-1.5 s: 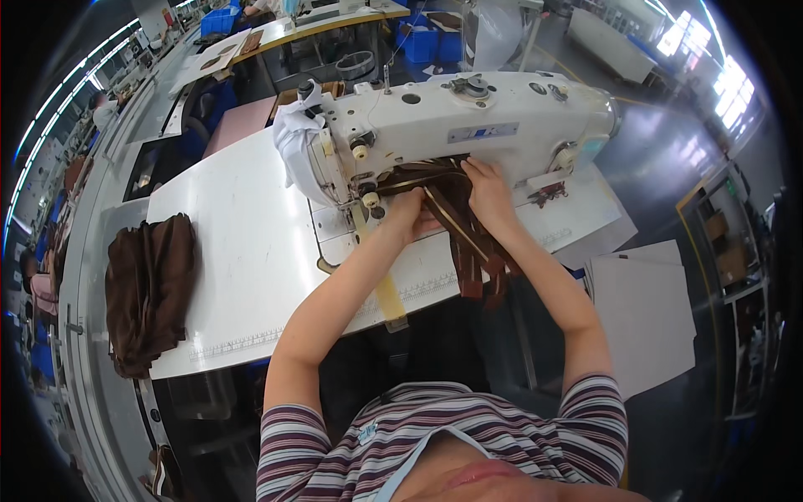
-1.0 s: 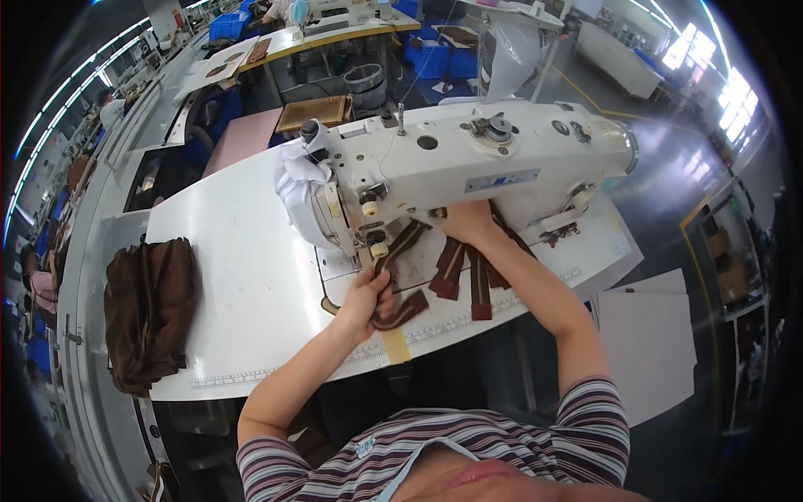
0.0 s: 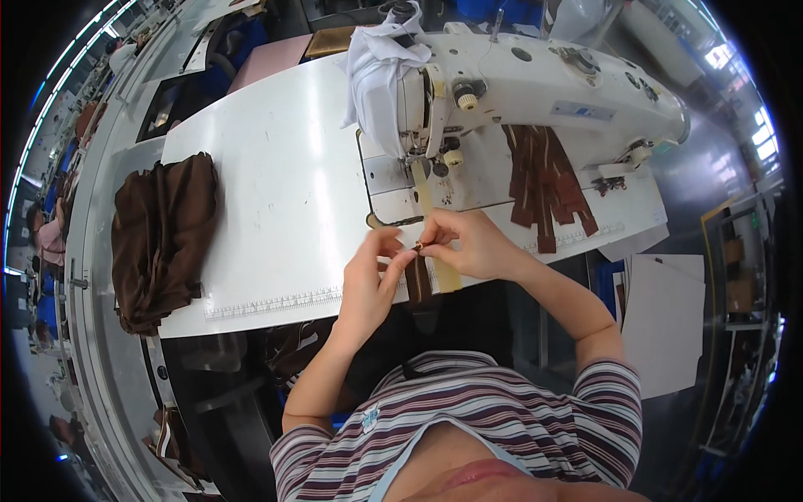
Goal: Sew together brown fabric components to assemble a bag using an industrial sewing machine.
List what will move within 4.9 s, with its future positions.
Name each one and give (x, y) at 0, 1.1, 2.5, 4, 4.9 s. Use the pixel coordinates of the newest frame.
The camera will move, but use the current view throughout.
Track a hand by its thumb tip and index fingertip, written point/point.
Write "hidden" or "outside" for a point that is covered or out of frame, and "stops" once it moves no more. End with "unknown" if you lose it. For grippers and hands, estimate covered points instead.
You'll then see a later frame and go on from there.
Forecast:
brown zipper with gold teeth: (418, 274) (406, 375) (376, 320) (419, 259) (406, 253)
brown fabric bag lining with white strips: hidden hidden (242, 217) (197, 170) (322, 284)
left hand: (408, 251)/(399, 233) (126, 299)/(126, 308) (285, 269)/(288, 268) (165, 233)/(155, 237) (320, 281)/(303, 237)
right hand: (424, 255)/(429, 243) (606, 391)/(568, 388) (307, 286)/(310, 280) (387, 223)/(370, 240) (386, 250)/(404, 257)

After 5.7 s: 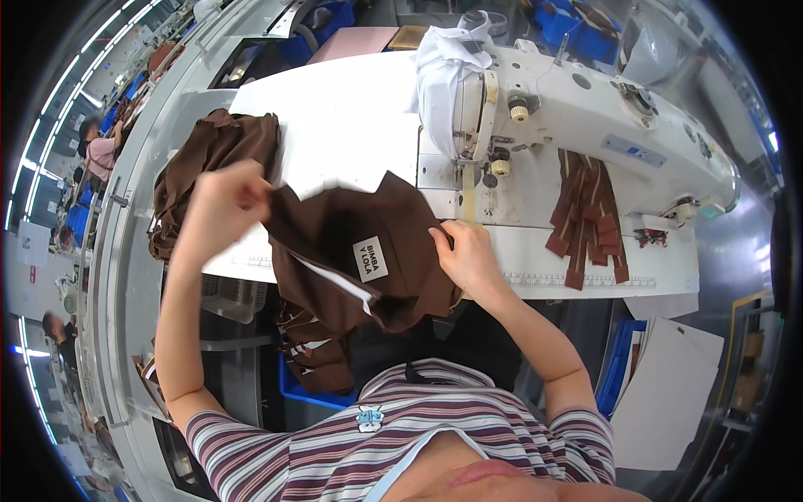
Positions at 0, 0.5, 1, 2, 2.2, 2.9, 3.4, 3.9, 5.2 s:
brown zipper with gold teeth: hidden hidden hidden (464, 263) (465, 262) (463, 259) (465, 263) (465, 246) (462, 239)
brown fabric bag lining with white strips: (358, 255) (350, 260) (341, 250) (405, 266) (407, 265) (399, 266) (397, 253) (397, 247) (384, 231)
left hand: (261, 211)/(260, 200) (304, 194)/(306, 186) (364, 169)/(353, 163) (452, 192)/(447, 190) (452, 193)/(449, 188) (450, 189)/(443, 182) (448, 168)/(449, 151) (421, 180)/(438, 162) (422, 318)/(437, 302)
right hand: (432, 230)/(438, 232) (425, 231)/(434, 232) (404, 274)/(418, 281) (460, 196)/(460, 199) (460, 196)/(458, 198) (463, 211)/(467, 196) (463, 223)/(459, 197) (517, 160)/(527, 156) (470, 317)/(461, 304)

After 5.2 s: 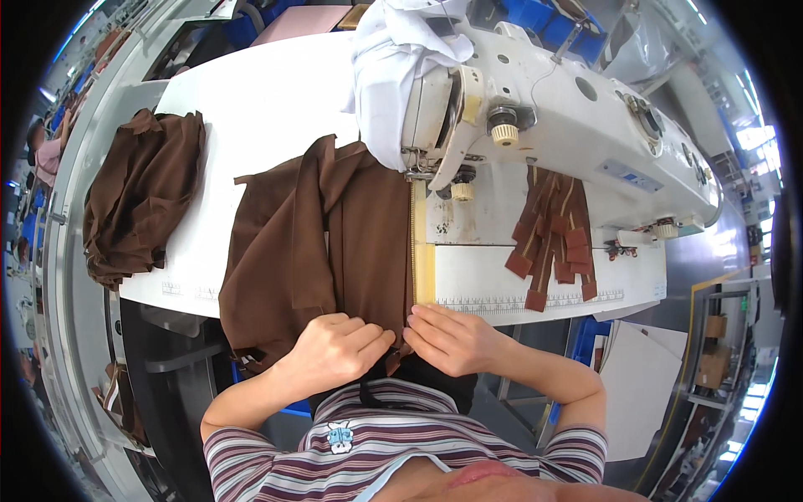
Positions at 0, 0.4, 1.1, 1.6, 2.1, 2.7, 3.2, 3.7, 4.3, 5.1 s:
brown zipper with gold teeth: (412, 257) (412, 250) (407, 289) (417, 278) (415, 273) (401, 279) (406, 268) (403, 266) (406, 300) (405, 294)
brown fabric bag lining with white strips: (320, 251) (321, 227) (284, 174) (292, 157) (292, 141) (294, 123) (295, 103) (297, 103) (273, 214) (292, 221)
left hand: (370, 351)/(385, 334) (370, 320)/(384, 304) (380, 242)/(388, 233) (379, 216)/(391, 205) (378, 206)/(396, 193) (362, 211)/(375, 204) (362, 178)/(388, 172) (284, 26)/(292, 22) (370, 231)/(369, 215) (378, 196)/(393, 194)
right hand: (423, 344)/(413, 331) (426, 330)/(414, 316) (429, 286)/(415, 272) (427, 257)/(422, 246) (422, 238)/(416, 230) (407, 274)/(398, 243) (414, 233)/(412, 203) (418, 246)/(410, 227) (395, 245)/(385, 235) (410, 247)/(409, 237)

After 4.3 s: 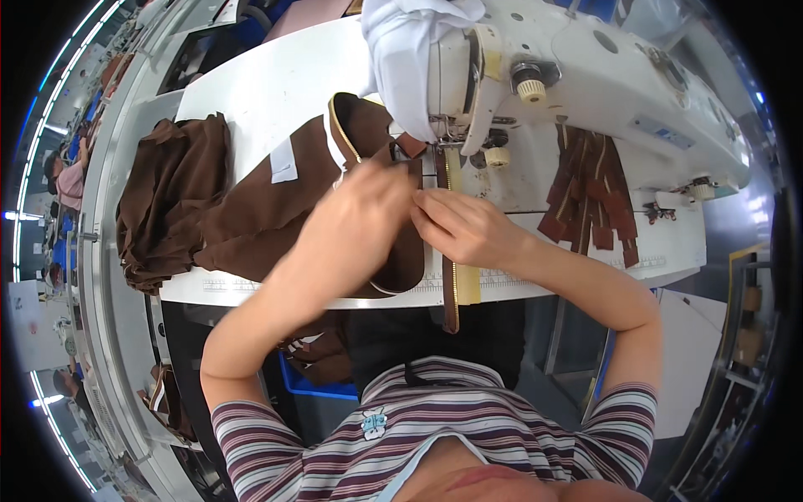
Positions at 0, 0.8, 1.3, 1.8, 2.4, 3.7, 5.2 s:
brown zipper with gold teeth: (449, 276) (448, 271) (448, 270) (446, 251) (446, 247) (451, 208) hidden
brown fabric bag lining with white strips: (307, 201) (328, 207) (318, 202) (329, 188) (336, 184) (357, 184) (321, 137)
left hand: (407, 209)/(405, 192) (412, 174)/(427, 170) (406, 186)/(424, 172) (414, 189)/(432, 165) (398, 290)/(396, 264) (429, 268)/(440, 256) (414, 176)/(434, 167)
right hand: (434, 222)/(423, 212) (449, 222)/(448, 212) (455, 228)/(450, 214) (452, 216)/(447, 195) (469, 309)/(451, 292) (473, 277)/(464, 262) (477, 191)/(469, 186)

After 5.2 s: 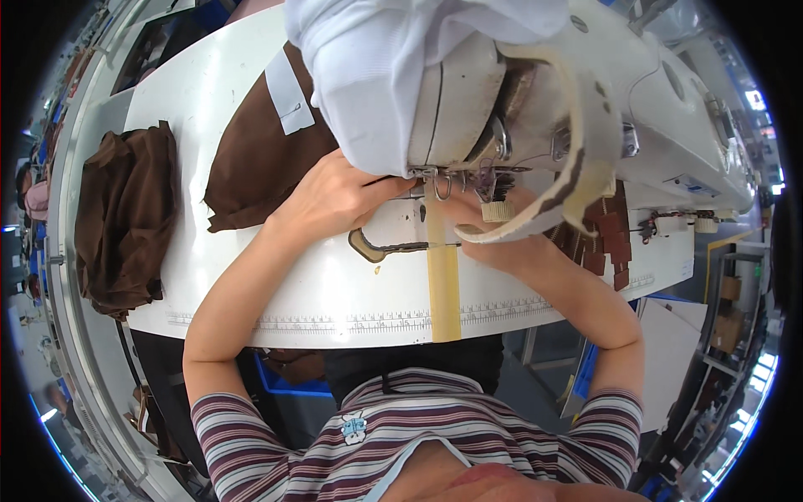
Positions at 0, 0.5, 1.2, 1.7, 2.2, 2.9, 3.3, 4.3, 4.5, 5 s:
brown zipper with gold teeth: hidden hidden (424, 223) (424, 233) (426, 233) (425, 241) (424, 224) hidden hidden hidden
brown fabric bag lining with white strips: (270, 151) (261, 160) (309, 224) (310, 229) (315, 236) (317, 235) (315, 212) (255, 160) (266, 149) (265, 148)
left hand: (382, 191)/(407, 182) (384, 186)/(400, 178) (398, 271)/(400, 269) (405, 310)/(403, 293) (401, 307)/(401, 303) (398, 326)/(413, 309) (393, 300)/(411, 287) (371, 198)/(378, 194) (375, 200)/(400, 189) (385, 196)/(401, 183)
right hand: (456, 208)/(447, 203) (459, 188)/(453, 180) (430, 299)/(435, 294) (430, 299)/(426, 295) (429, 306)/(422, 304) (458, 320)/(434, 315) (459, 305)/(434, 294) (445, 233)/(432, 211) (460, 210)/(450, 197) (458, 207)/(436, 191)

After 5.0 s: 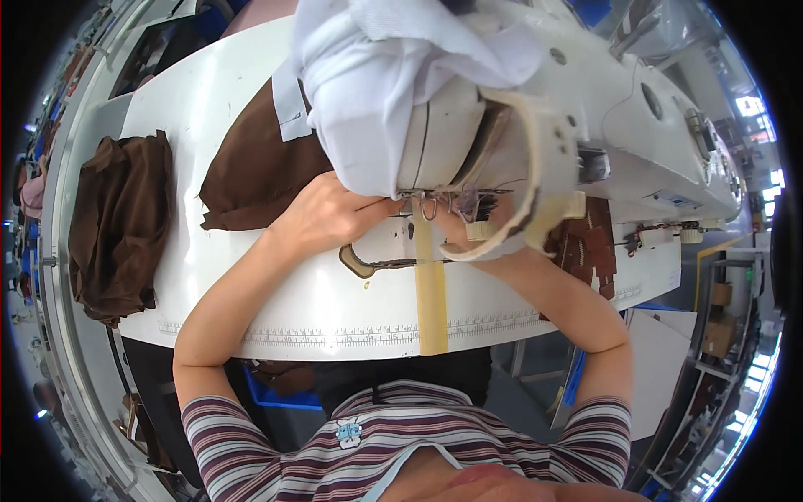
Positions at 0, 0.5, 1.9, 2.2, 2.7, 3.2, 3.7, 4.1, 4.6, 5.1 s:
brown zipper with gold teeth: hidden (349, 177) (317, 238) (318, 245) (351, 369) hidden hidden hidden hidden hidden
brown fabric bag lining with white strips: (263, 163) (272, 214) (260, 275) (257, 290) (284, 339) (276, 377) hidden hidden hidden hidden
brown zipper with gold teeth: hidden hidden hidden hidden hidden hidden hidden hidden (542, 300) (469, 412)
bunch of brown zippers: (585, 245) (585, 245) (585, 245) (585, 245) (585, 245) (585, 245) (549, 228) (551, 240) (593, 240) (577, 209)
left hand: (376, 212)/(392, 200) (334, 265)/(338, 253) (341, 314)/(345, 313) (336, 314)/(347, 315) (248, 354)/(238, 344) (233, 381)/(226, 374) (466, 479)/(476, 483) (528, 206)/(539, 200) (524, 302)/(534, 256) (402, 393)/(378, 362)
right hand: (447, 223)/(426, 208) (365, 273)/(345, 254) (361, 314)/(350, 305) (362, 312)/(366, 308) (358, 418)/(348, 421) (491, 256)/(486, 245) (562, 115)/(564, 114) (531, 119)/(532, 109) (545, 294)/(551, 289) (546, 214)/(541, 229)

